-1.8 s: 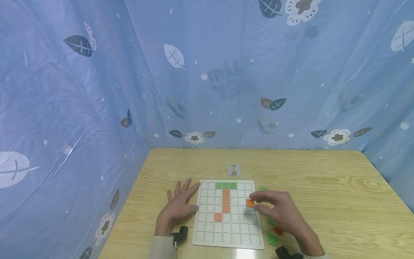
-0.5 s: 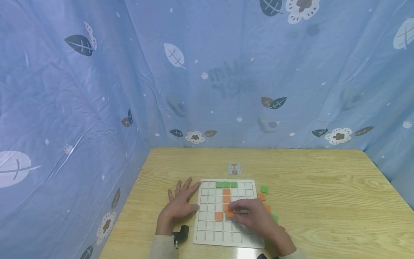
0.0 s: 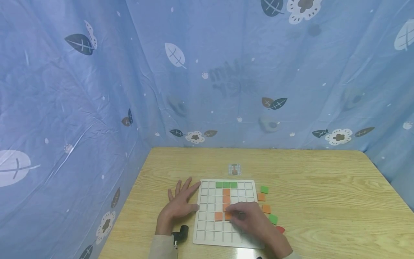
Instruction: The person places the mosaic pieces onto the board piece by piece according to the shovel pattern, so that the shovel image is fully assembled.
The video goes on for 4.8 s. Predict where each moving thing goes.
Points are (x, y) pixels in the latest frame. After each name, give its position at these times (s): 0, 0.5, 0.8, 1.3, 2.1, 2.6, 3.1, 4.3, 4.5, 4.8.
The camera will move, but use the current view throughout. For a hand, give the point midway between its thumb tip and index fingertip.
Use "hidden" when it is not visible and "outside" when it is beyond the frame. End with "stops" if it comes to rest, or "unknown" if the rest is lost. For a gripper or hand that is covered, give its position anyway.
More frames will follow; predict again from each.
right hand: (230, 217) (228, 219) (228, 218) (233, 213) (264, 191) (269, 193) (268, 197) (262, 197) stops

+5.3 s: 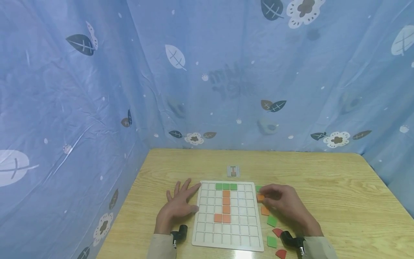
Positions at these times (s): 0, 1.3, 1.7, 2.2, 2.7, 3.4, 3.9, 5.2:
orange square tile: (261, 198) (257, 197) (254, 202) (249, 209) (245, 212) (240, 217) (238, 217) (234, 218)
right hand: (262, 198) (259, 198) (257, 203) (251, 210) (247, 213) (242, 218) (239, 218) (237, 221)

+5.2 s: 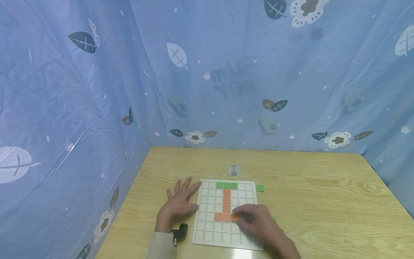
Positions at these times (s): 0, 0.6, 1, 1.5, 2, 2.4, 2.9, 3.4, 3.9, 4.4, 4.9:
right hand: (237, 220) (237, 220) (237, 219) (241, 211) (259, 186) (263, 180) (263, 180) (264, 183) (263, 186) stops

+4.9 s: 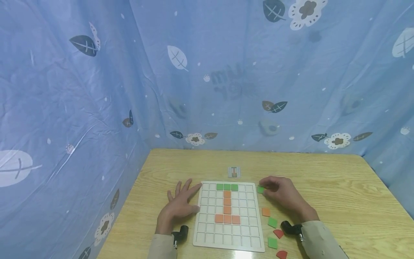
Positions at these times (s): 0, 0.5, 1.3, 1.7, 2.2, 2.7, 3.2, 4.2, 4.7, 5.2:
green square tile: (261, 190) (261, 189) (265, 188) (267, 191) (266, 200) (257, 211) (242, 221) (229, 238) stops
right hand: (264, 190) (263, 189) (268, 188) (271, 192) (269, 202) (260, 213) (246, 224) (231, 240) stops

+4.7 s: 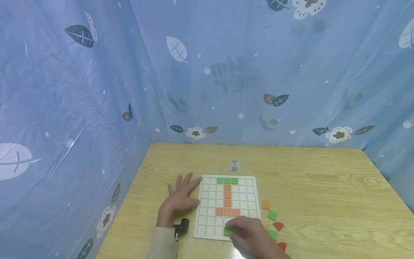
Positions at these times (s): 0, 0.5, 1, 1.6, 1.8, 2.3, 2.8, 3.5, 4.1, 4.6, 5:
right hand: (230, 234) (230, 233) (245, 222) (281, 208) (290, 204) (293, 199) (289, 195) (280, 194) (273, 197) (269, 200) (268, 203)

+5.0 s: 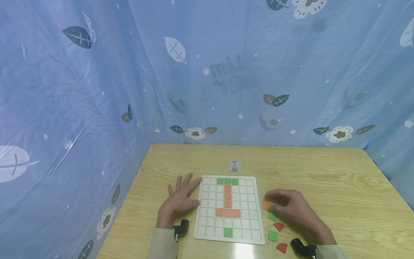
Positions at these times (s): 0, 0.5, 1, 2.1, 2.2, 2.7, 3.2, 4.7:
orange square tile: (267, 205) (266, 205) (266, 204) (268, 200) (269, 200) (266, 201) (260, 204) (237, 213)
right hand: (268, 204) (267, 204) (267, 204) (271, 201) (272, 201) (269, 202) (263, 207) (239, 215)

